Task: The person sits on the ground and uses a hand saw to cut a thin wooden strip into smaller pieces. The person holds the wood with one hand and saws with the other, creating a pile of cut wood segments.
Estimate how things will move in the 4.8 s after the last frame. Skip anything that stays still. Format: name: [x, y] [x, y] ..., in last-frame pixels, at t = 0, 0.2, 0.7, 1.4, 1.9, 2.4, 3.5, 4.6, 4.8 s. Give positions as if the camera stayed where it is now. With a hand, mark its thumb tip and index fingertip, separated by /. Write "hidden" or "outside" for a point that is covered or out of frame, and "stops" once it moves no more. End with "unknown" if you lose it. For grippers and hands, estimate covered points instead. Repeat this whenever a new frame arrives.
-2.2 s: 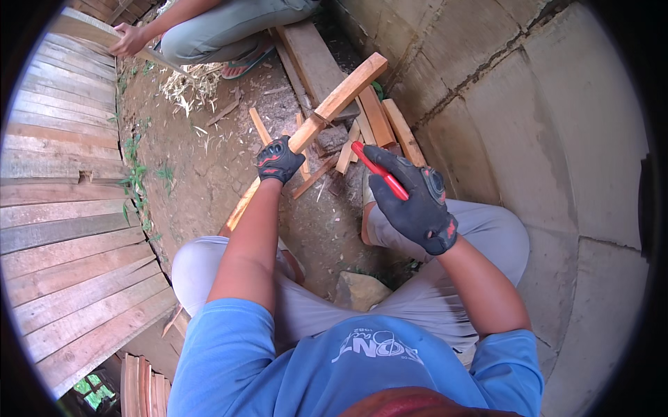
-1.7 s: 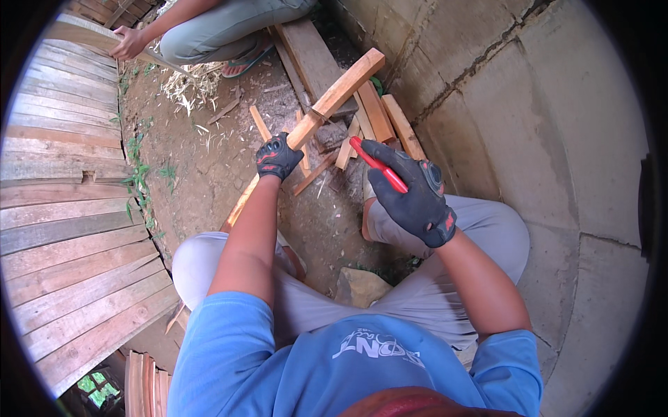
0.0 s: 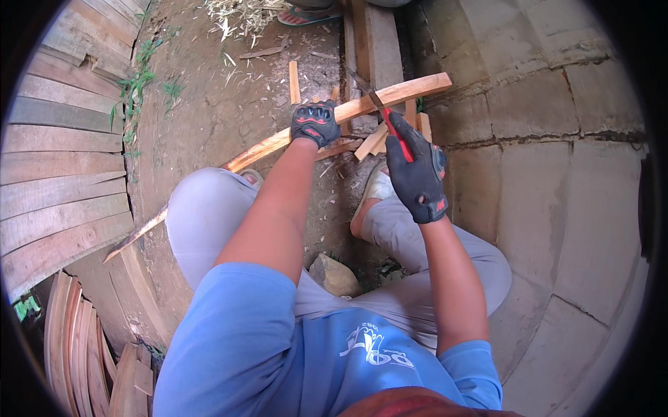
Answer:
red-handled hand saw: [381, 107] [381, 107] [373, 96] [381, 102] [383, 105] [384, 101] [382, 90] [374, 83] [371, 80]
right hand: [392, 140]/[393, 121] [396, 135]/[396, 116] [390, 120]/[389, 102] [402, 129]/[402, 110] [402, 136]/[402, 117] [397, 130]/[396, 112] [382, 114]/[389, 90] [387, 86]/[392, 75] [382, 77]/[388, 69]

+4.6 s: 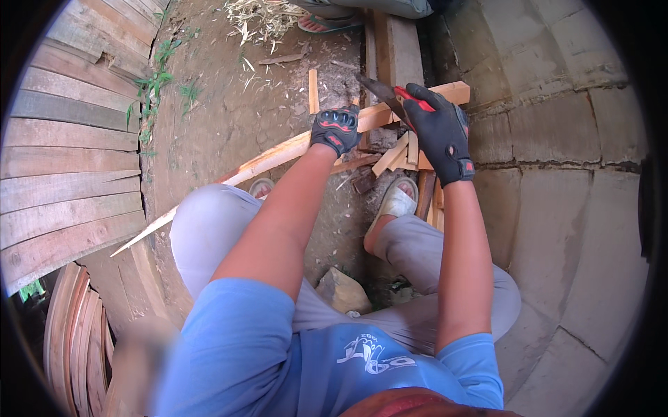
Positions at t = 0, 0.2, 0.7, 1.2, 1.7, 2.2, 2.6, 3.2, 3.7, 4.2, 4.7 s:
red-handled hand saw: [394, 98] [391, 94] [390, 91] [392, 88] [381, 88] [393, 101] [429, 145] [436, 154] [429, 143] [417, 136] [384, 91]
right hand: [407, 102]/[412, 90] [402, 92]/[408, 83] [413, 87]/[403, 72] [408, 79]/[399, 72] [387, 79]/[390, 70] [409, 106]/[415, 95] [468, 182]/[473, 159] [480, 194]/[483, 169] [471, 174]/[474, 153] [445, 167]/[450, 146] [399, 104]/[401, 90]

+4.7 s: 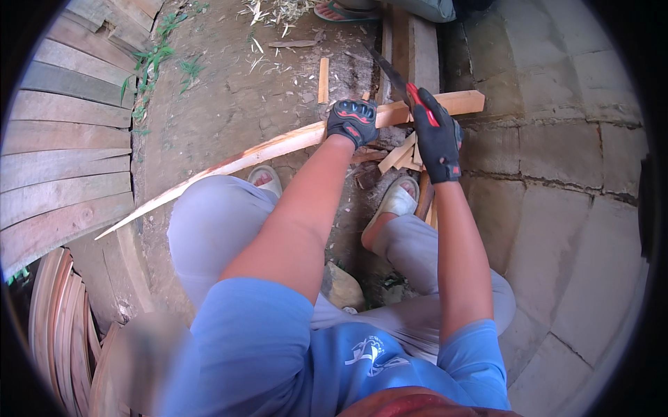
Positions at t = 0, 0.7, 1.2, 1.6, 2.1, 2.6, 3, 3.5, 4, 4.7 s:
red-handled hand saw: [406, 92] [423, 121] [462, 201] [468, 183] [437, 121] [425, 111] [422, 105] [415, 111] [416, 104] [438, 152]
right hand: [420, 107]/[423, 93] [441, 151]/[442, 136] [490, 255]/[496, 233] [505, 231]/[508, 205] [468, 130]/[468, 120] [442, 116]/[444, 107] [441, 112]/[441, 104] [443, 144]/[439, 130] [434, 124]/[438, 110] [450, 199]/[459, 175]

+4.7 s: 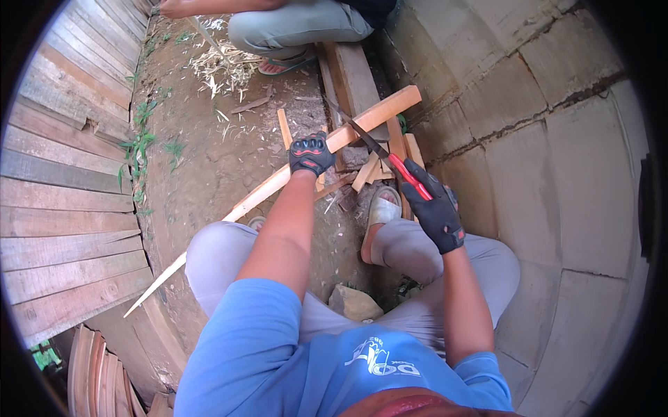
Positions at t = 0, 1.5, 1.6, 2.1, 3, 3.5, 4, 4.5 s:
red-handled hand saw: [382, 153] [371, 140] [385, 154] [388, 158] [393, 160] [361, 131] [354, 125] [410, 173]
right hand: [406, 188]/[409, 165] [390, 163]/[391, 144] [415, 187]/[415, 167] [417, 191]/[417, 171] [423, 194]/[423, 174] [383, 150]/[385, 136] [375, 140]/[374, 124] [444, 200]/[444, 181]

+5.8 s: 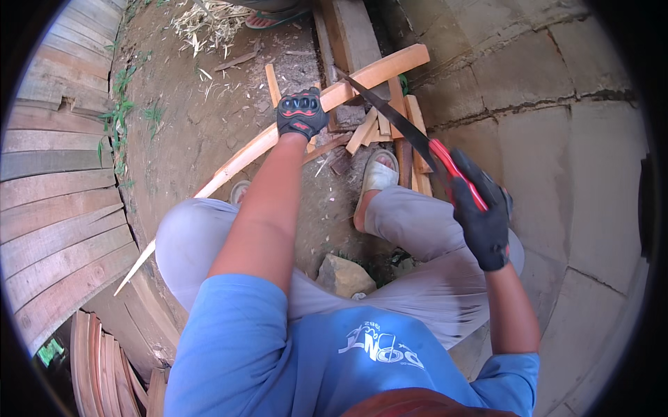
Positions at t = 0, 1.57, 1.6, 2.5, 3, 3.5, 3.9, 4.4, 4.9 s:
red-handled hand saw: [420, 142] [409, 132] [405, 127] [364, 83] [377, 113] [378, 110] [425, 177] [384, 112] [377, 98]
long tapered wooden strip: [271, 136] [275, 124] [274, 125] [276, 130] [282, 136] [283, 136] [283, 134] stops
left hand: [326, 109]/[315, 100] [329, 105]/[321, 91] [329, 105]/[320, 91] [332, 110]/[322, 95] [337, 119]/[327, 104] [336, 120]/[328, 103] [336, 118]/[327, 104] [335, 118]/[328, 103] [338, 110]/[328, 101]
right hand: [454, 178]/[454, 156] [449, 170]/[450, 149] [444, 161]/[447, 138] [385, 87]/[387, 74] [402, 145]/[404, 125] [404, 143]/[407, 127] [452, 225]/[458, 199] [414, 131]/[418, 114] [408, 112]/[410, 95]

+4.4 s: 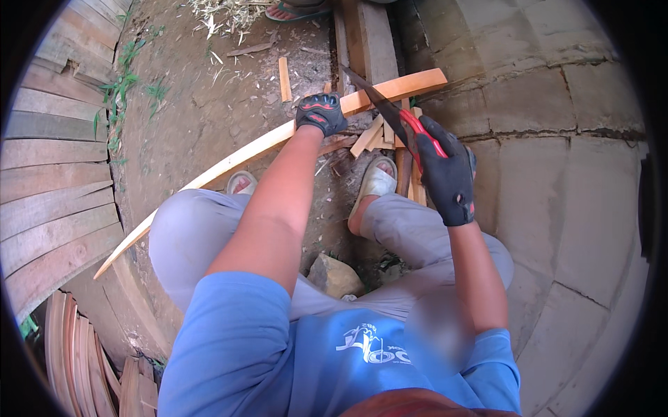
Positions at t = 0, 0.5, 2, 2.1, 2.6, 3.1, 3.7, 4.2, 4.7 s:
red-handled hand saw: [398, 119] [394, 105] [387, 95] [387, 104] [394, 118] [400, 105] [407, 137] [426, 161] [403, 121]
long tapered wooden strip: [288, 130] [290, 127] [289, 125] [290, 126] [287, 126] [281, 116] [288, 135] stops
left hand: [340, 119]/[333, 104] [343, 112]/[334, 102] [342, 104]/[333, 96] [341, 105]/[333, 97] [346, 104]/[333, 95] [335, 96]/[323, 88] [341, 111]/[331, 101] stops
right hand: [425, 140]/[429, 124] [422, 122]/[423, 106] [415, 112]/[414, 100] [411, 123]/[411, 112] [413, 160]/[418, 139] [425, 140]/[427, 122] [422, 176]/[425, 153] [448, 204]/[451, 183] [430, 148]/[429, 131]

